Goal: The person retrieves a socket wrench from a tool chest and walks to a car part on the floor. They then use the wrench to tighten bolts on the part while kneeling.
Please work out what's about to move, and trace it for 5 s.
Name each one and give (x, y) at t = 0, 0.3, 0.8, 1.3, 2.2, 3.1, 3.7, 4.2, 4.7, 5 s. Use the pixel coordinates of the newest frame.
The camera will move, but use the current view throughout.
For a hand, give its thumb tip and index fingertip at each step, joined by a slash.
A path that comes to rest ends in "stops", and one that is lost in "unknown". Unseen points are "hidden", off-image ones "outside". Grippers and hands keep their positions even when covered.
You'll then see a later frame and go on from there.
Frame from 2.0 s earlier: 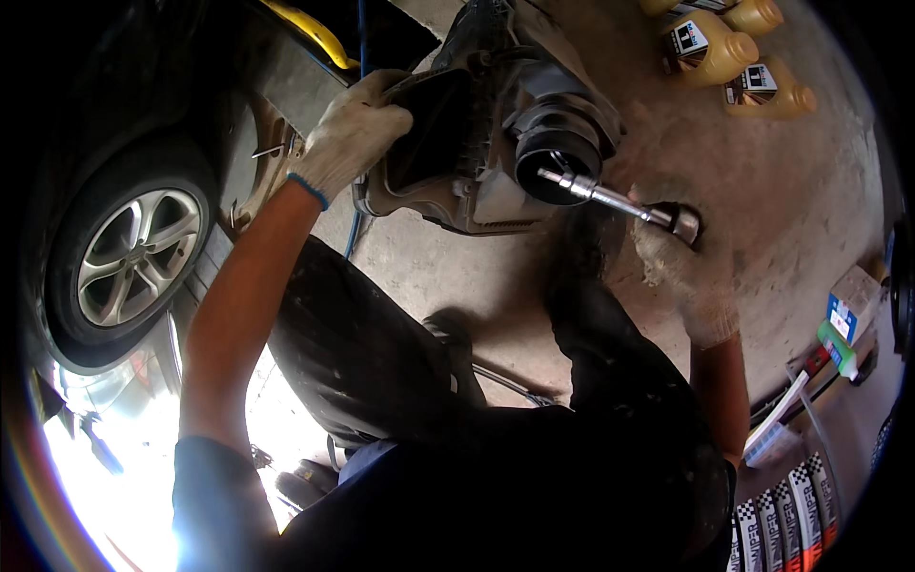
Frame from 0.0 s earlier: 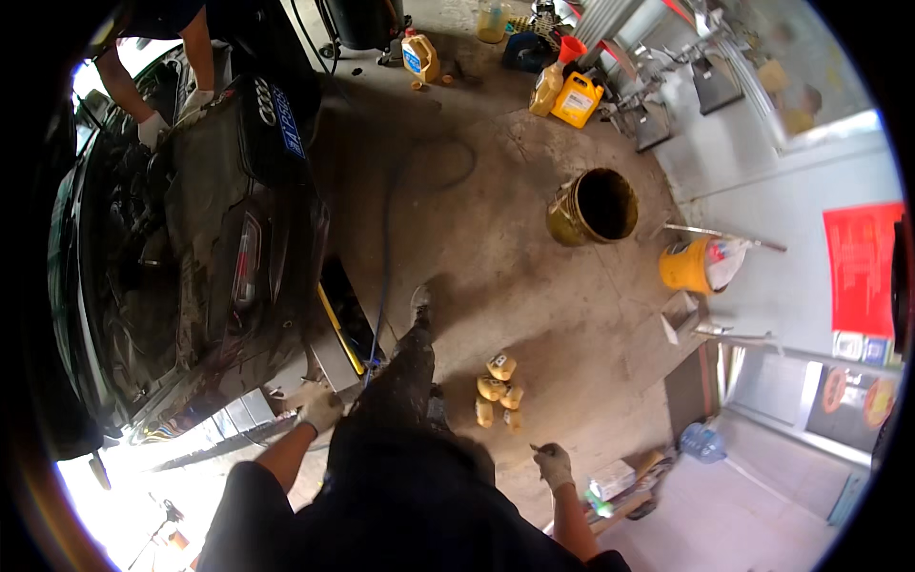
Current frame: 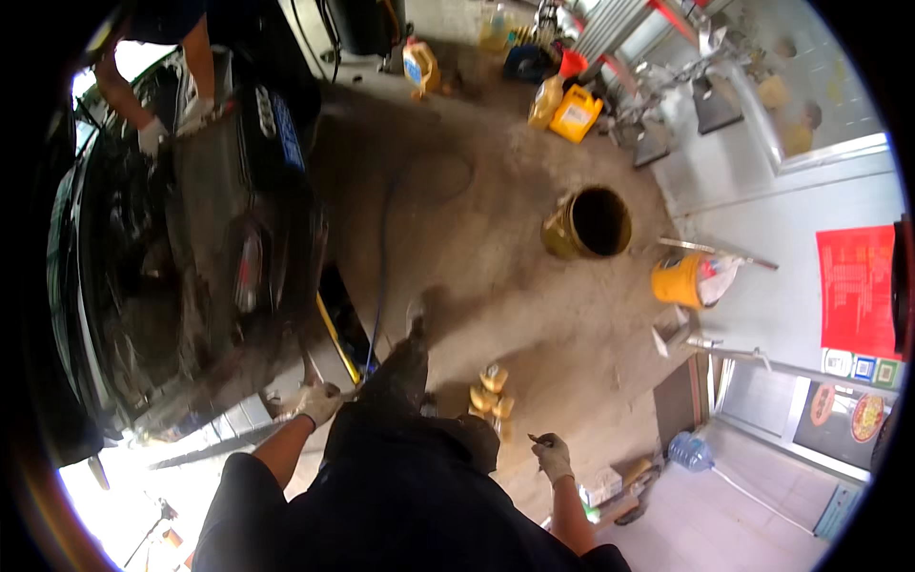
chrome ratchet wrench with extension: (539, 440) (590, 339) (589, 90) outside outside outside outside outside outside outside
small chrome socket: (530, 436) (580, 333) hidden hidden outside hidden hidden hidden hidden hidden
left hand: (343, 403)/(342, 405) (340, 303)/(336, 306) (392, 181)/(388, 188) (433, 33)/(429, 46) outside outside outside outside outside outside
right hand: (537, 452)/(539, 448) (583, 343)/(585, 340) (584, 88)/(583, 89) outside outside outside outside outside outside outside

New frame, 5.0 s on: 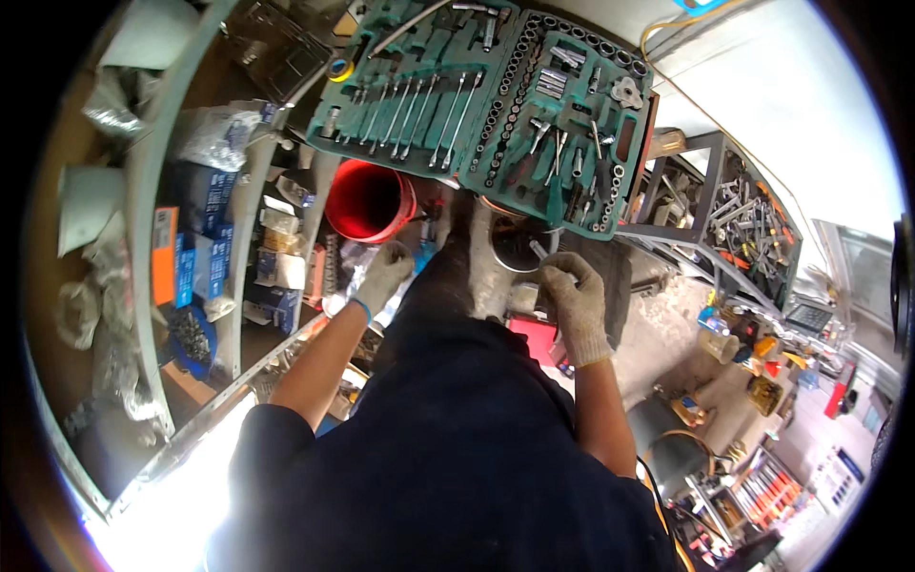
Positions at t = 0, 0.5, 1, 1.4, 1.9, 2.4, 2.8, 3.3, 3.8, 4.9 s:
chrome ratchet wrench with extension: (552, 265) (554, 185) (570, 148) (571, 161) (565, 177) (573, 181) (571, 185) (572, 189) (551, 179) (568, 403)
small dark bit socket: hidden hidden hidden hidden hidden hidden (519, 91) (520, 86) (535, 165) hidden
left hand: (412, 263)/(410, 254) (470, 156)/(471, 157) (465, 138)/(469, 143) (491, 153)/(482, 151) (503, 159)/(493, 151) (512, 154)/(495, 150) (531, 97)/(516, 84) (525, 91)/(514, 76) (538, 149)/(537, 143) (578, 376)/(556, 381)
right hand: (545, 270)/(540, 269) (552, 183)/(547, 188) (555, 142)/(558, 143) (556, 153)/(557, 158) (548, 170)/(551, 174) (559, 174)/(560, 178) (555, 179)/(557, 181) (556, 181)/(557, 184) (529, 177)/(533, 173) (574, 414)/(571, 399)

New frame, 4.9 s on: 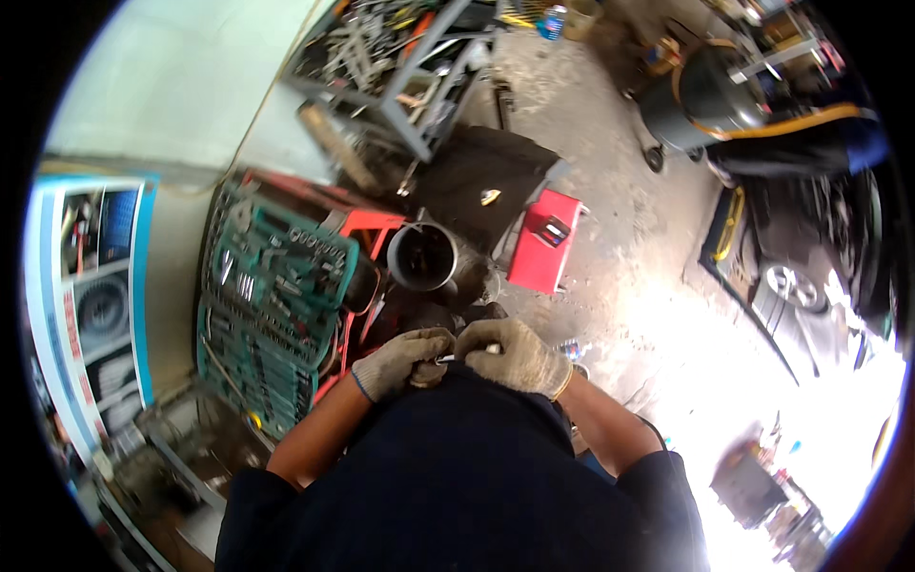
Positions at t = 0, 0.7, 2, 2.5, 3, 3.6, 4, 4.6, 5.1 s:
chrome ratchet wrench with extension: (472, 352) (477, 387) (770, 409) (790, 440) (797, 478) (758, 521) (729, 550) (710, 570) outside
left hand: (441, 336)/(451, 355) (473, 358)/(476, 359) (769, 397)/(755, 400) (792, 436)/(789, 430) (800, 479)/(794, 470) (761, 518)/(763, 513) (729, 546)/(729, 545) (710, 567)/(712, 565) outside
right hand: (474, 359)/(460, 354) (487, 398)/(486, 384) (782, 414)/(776, 405) (793, 447)/(793, 440) (798, 485)/(797, 479) (760, 522)/(757, 522) (730, 553)/(727, 554) outside outside

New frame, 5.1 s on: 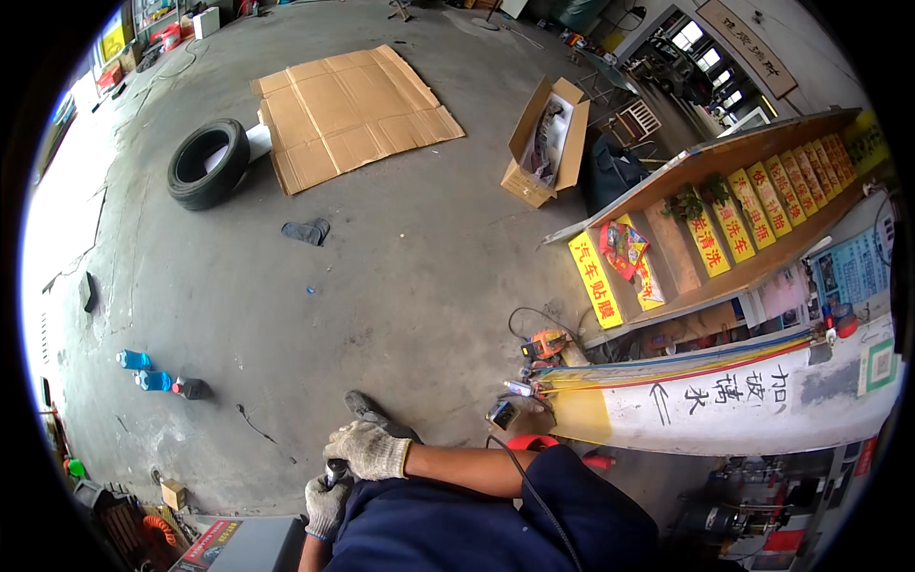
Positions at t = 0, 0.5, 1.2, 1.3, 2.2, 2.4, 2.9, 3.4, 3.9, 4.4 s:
chrome ratchet wrench with extension: (336, 469) (313, 422) (278, 470) (259, 474) (190, 477) (182, 487) (189, 506) (190, 468) (207, 471) (218, 475)
left hand: (347, 477)/(347, 489) (324, 433)/(325, 441) (289, 484)/(301, 485) (271, 491)/(287, 491) (210, 487)/(221, 486) (206, 486)/(217, 485) (188, 481)/(192, 471) (193, 469)/(213, 471) (221, 469)/(232, 468) (233, 479)/(239, 478)
right hand: (347, 464)/(333, 457) (329, 416)/(315, 407) (281, 454)/(269, 451) (264, 456)/(253, 451) (177, 460)/(186, 453) (138, 468)/(158, 478) (170, 442)/(178, 440) (177, 451)/(176, 448) (198, 452)/(194, 457) (208, 450)/(209, 446)

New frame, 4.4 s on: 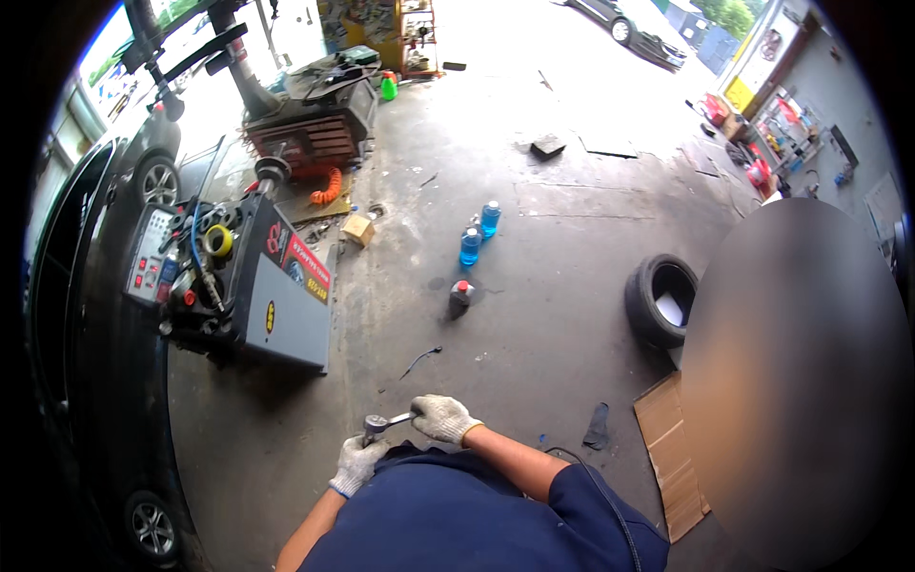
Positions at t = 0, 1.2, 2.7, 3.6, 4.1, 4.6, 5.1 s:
chrome ratchet wrench with extension: (389, 422) (235, 493) outside hidden hidden hidden hidden
left hand: (387, 444)/(387, 447) (250, 501)/(263, 506) outside unknown
right hand: (415, 420)/(417, 413) (223, 501)/(232, 487) outside unknown

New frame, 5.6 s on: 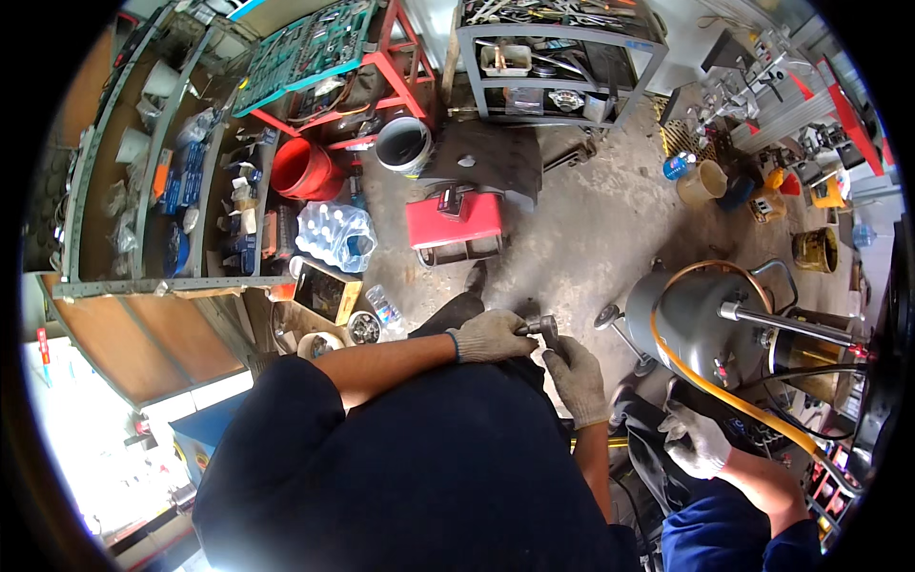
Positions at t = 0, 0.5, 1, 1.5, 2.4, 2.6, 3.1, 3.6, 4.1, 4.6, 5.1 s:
chrome ratchet wrench with extension: (546, 330) (535, 300) (539, 304) (583, 322) (603, 227) (598, 232) (615, 236) (612, 238) (611, 158) (617, 125) (652, 112)
black plastic engine cover: (486, 157) (486, 157) (486, 157) (486, 157) (501, 156) (490, 166) (516, 134) (498, 102) stops
small dark bit socket: hidden hidden hidden hidden (583, 224) (581, 230) (598, 237) (591, 237) hidden hidden hidden
left hand: (535, 349)/(519, 346) (524, 306)/(505, 308) (530, 313)/(512, 312) (565, 327)/(550, 313) (528, 201)/(524, 213) (520, 201)/(516, 212) (506, 122)/(511, 123) (517, 156)/(515, 153) (592, 159)/(571, 155) (611, 140)/(601, 143) (641, 127)/(636, 133)
right hand: (545, 352)/(551, 344) (539, 326)/(546, 307) (532, 311)/(542, 292) (583, 313)/(584, 316) (603, 217)/(600, 222) (600, 224)/(597, 229) (617, 227)/(614, 233) (614, 230)/(613, 235) (611, 154)/(612, 159) (609, 119)/(606, 124) (666, 79)/(654, 86)

